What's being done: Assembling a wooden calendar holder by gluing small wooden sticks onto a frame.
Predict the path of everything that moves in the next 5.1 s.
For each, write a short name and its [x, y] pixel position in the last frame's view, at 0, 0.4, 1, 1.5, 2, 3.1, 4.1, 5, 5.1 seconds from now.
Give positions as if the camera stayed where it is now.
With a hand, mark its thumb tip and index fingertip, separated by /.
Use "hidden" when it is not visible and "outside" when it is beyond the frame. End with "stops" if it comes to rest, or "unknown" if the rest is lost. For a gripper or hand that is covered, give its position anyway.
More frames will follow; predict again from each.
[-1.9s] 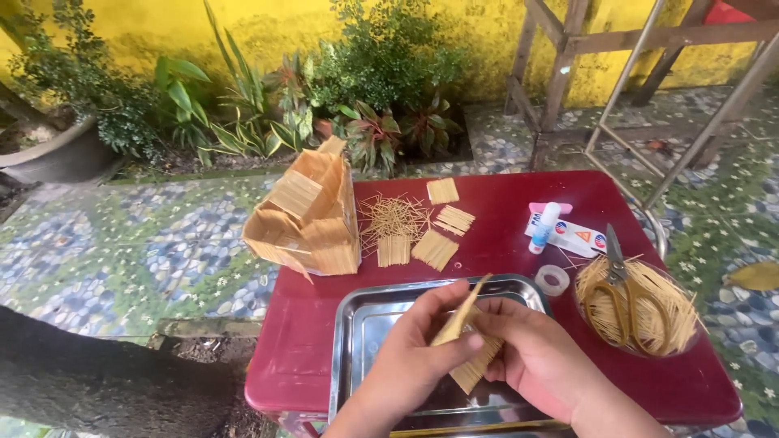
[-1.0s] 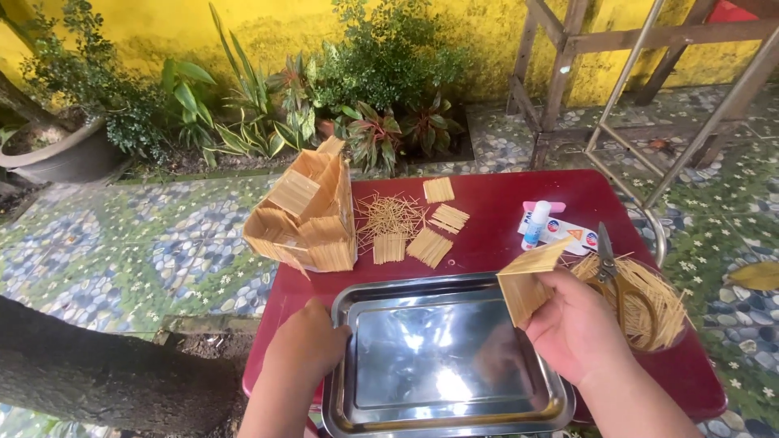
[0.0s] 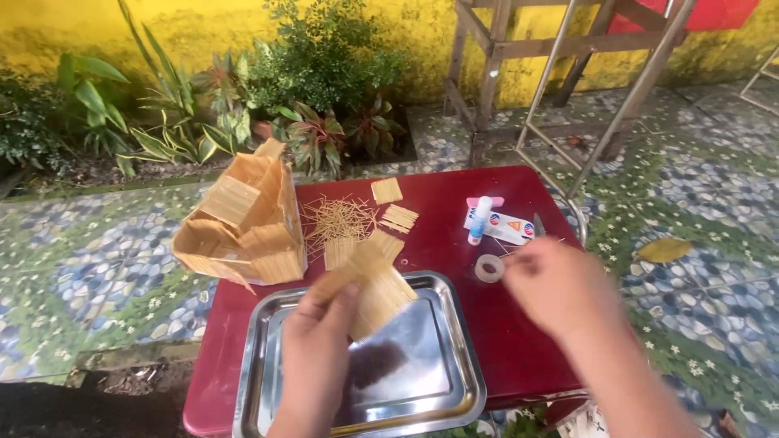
folded toothpick roof panel: [365, 288] [277, 264] [280, 264] [212, 265] [227, 262] [239, 263] [248, 265] stops
gold-handled scissors: [542, 234] [546, 273] [578, 208] [377, 364] [384, 380] stops
clear tape roll: [489, 268] [489, 268] [489, 268] [489, 268] [489, 268] [426, 295] [425, 317] stops
white and blue glue bottle: [480, 220] [480, 220] [480, 220] [480, 220] [480, 220] [480, 220] [475, 220] [430, 302] [432, 301]
left hand: [353, 290]/[358, 273] [269, 269]/[271, 252] [272, 269]/[273, 248] [218, 266]/[209, 250] [220, 271]/[211, 246] [233, 269]/[226, 246] [244, 271]/[235, 247] stops
right hand: [513, 266]/[510, 266] [529, 286]/[571, 312] [561, 232]/[571, 259] [420, 372]/[423, 362] [425, 388]/[430, 377] [432, 314]/[432, 308] [466, 227]/[471, 229] [449, 323]/[431, 294] [479, 300]/[458, 271]

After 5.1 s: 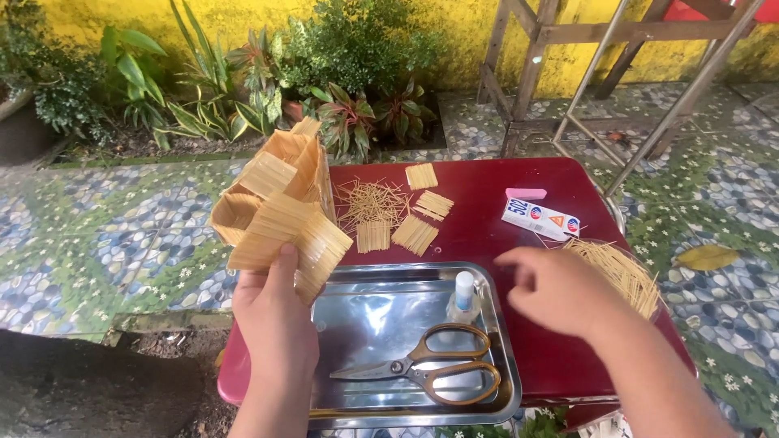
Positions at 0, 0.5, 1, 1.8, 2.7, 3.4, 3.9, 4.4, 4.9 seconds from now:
small dark mesh sheet: hidden [524, 249] [508, 269] [508, 277] [440, 266] [417, 290] stops
white 502 glue box: [540, 220] [540, 220] [540, 220] [540, 220] [540, 220] [537, 218] [544, 214] [523, 280] [522, 268]
right hand: [518, 293]/[495, 263] [520, 286]/[507, 258] [496, 285]/[514, 264] [506, 292]/[522, 259] [463, 270]/[451, 244] [549, 232]/[559, 196] [557, 216]/[556, 190] [515, 276]/[536, 257] [535, 289]/[534, 267]

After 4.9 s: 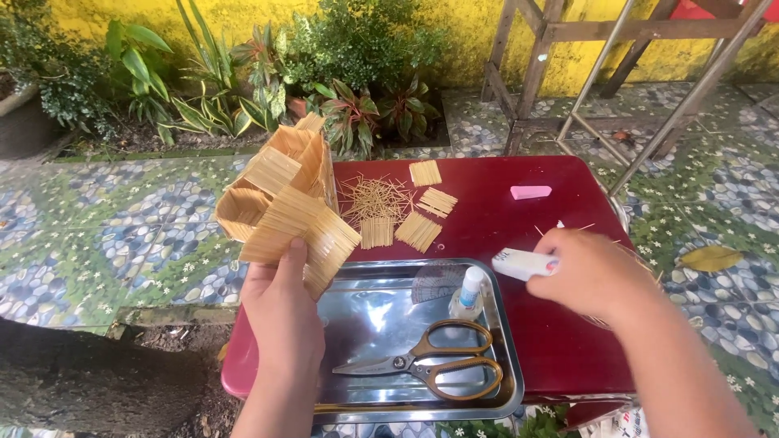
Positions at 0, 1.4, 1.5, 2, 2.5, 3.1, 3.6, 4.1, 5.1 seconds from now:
folded toothpick roof panel: [301, 234] [302, 234] [302, 234] [319, 238] [334, 241] [317, 234] [307, 233] [311, 235] [330, 243]
steel tray: [400, 341] [400, 341] [400, 341] [400, 341] [400, 341] [407, 340] [465, 356] [585, 224] [552, 188]
gold-handled scissors: [422, 363] [422, 363] [422, 363] [422, 363] [422, 363] [422, 363] [490, 386] [613, 246] [567, 203]
clear tape roll: [465, 305] [465, 305] [465, 305] [465, 305] [465, 305] [465, 305] [531, 325] [636, 197] [596, 170]
white and blue glue bottle: [471, 287] [471, 287] [471, 287] [471, 287] [471, 287] [471, 287] [529, 302] [658, 234] [600, 194]
white 502 glue box: [526, 265] [452, 277] [452, 277] [452, 277] [452, 277] [452, 277] [506, 295] [603, 181] [562, 162]
small pink block: [531, 192] [524, 192] [531, 195] [391, 343] [394, 325] [394, 325] [454, 346] [566, 219] [536, 186]
left hand: [297, 240]/[290, 218] [298, 242]/[293, 219] [297, 241]/[292, 217] [313, 246]/[313, 224] [320, 249]/[333, 232] [311, 240]/[314, 221] [295, 240]/[298, 221] [303, 239]/[304, 215] [323, 245]/[328, 230]
right hand: [539, 286]/[537, 265] [537, 197]/[521, 189] [541, 207]/[532, 199] [408, 347]/[391, 343] [501, 329]/[480, 313] [507, 395]/[506, 419] [578, 400]/[558, 397] [707, 269]/[696, 293] [638, 186]/[602, 149]

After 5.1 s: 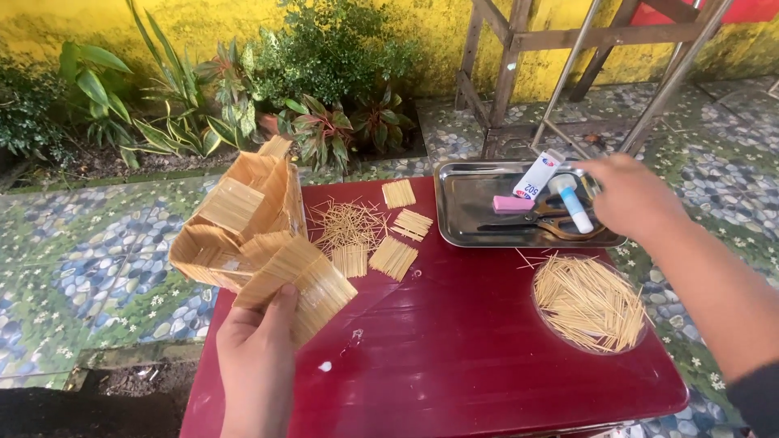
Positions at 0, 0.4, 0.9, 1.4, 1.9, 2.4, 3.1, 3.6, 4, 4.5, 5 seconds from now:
folded toothpick roof panel: [296, 285] [295, 287] [299, 288] [301, 288] [360, 304] [424, 346] [488, 285] [504, 275] [537, 254] [579, 240] [563, 249]
white and blue glue bottle: [576, 209] [567, 205] [590, 153] [590, 165] stops
toothpick house-shaped holder frame: [242, 219] [242, 219] [242, 219] [242, 219] [242, 219] [242, 219] [249, 230] [220, 240] [186, 282] [388, 370] [393, 357]
left hand: [286, 288]/[293, 270] [286, 288]/[292, 273] [289, 289]/[292, 271] [291, 290]/[294, 272] [343, 303]/[353, 285] [408, 334]/[411, 337] [179, 246]/[233, 280] [156, 248]/[177, 243] [92, 312]/[136, 296] [305, 341]/[331, 340] [309, 305]/[314, 312]
right hand: [612, 200]/[574, 164] [584, 201]/[555, 201] [573, 179]/[580, 171] [566, 189]/[581, 183] [500, 300]/[478, 282] [440, 335]/[423, 305] [493, 286]/[483, 279] [506, 273]/[500, 269] [539, 258]/[540, 242] [579, 247]/[583, 236] [568, 251]/[567, 236]

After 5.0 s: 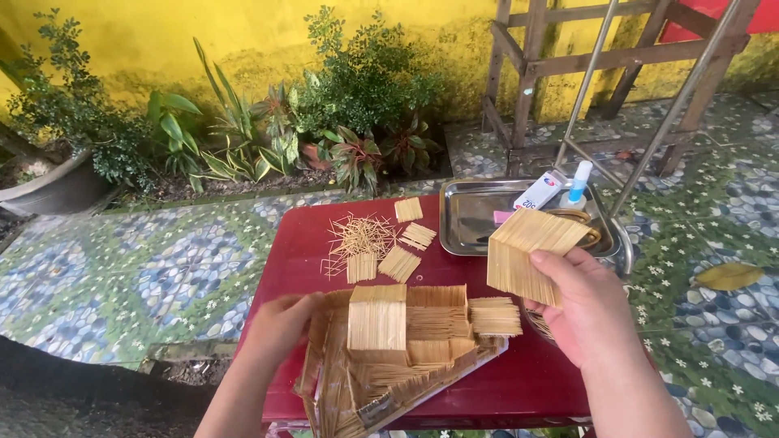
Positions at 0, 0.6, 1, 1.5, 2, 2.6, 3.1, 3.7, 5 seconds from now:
folded toothpick roof panel: [533, 252] [441, 316] [438, 317] [450, 322] [443, 321] [443, 306] [444, 311] [442, 318] [440, 322]
left hand: [320, 296]/[325, 305] [387, 298]/[400, 289] [406, 323]/[405, 290] [396, 330]/[400, 302] [405, 347]/[400, 296] stops
right hand: [535, 254]/[538, 241] [456, 308]/[454, 284] [483, 303]/[449, 284] [492, 306]/[462, 286] [439, 353]/[439, 291] [439, 340]/[440, 277] [441, 344]/[439, 282] [437, 350]/[436, 289] [438, 355]/[434, 291]

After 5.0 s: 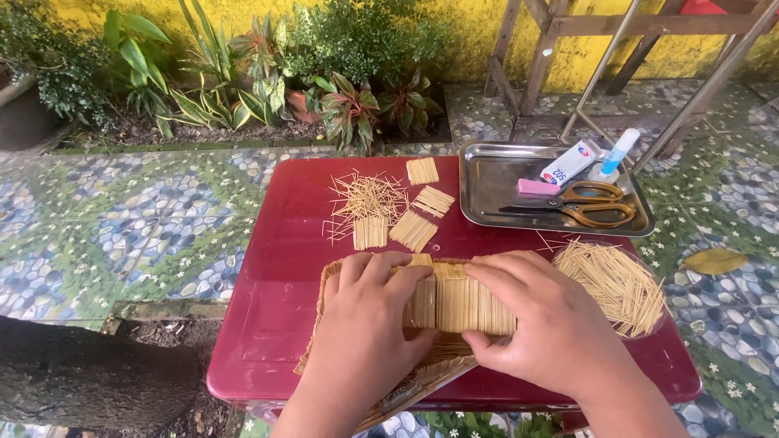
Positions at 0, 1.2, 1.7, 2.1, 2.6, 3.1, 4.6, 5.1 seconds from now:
folded toothpick roof panel: [472, 301] [540, 240] [560, 242] [571, 235] [535, 252] [467, 311] [454, 295] [448, 291]
toothpick house-shaped holder frame: [414, 328] [414, 328] [403, 334] [377, 324] [418, 273] [408, 257] stops
right hand: [468, 337]/[468, 266] [528, 268]/[557, 211] [547, 267]/[580, 207] [557, 259]/[594, 202] [520, 284]/[551, 218] [478, 345]/[471, 274] [465, 344]/[475, 251] [459, 346]/[472, 254]

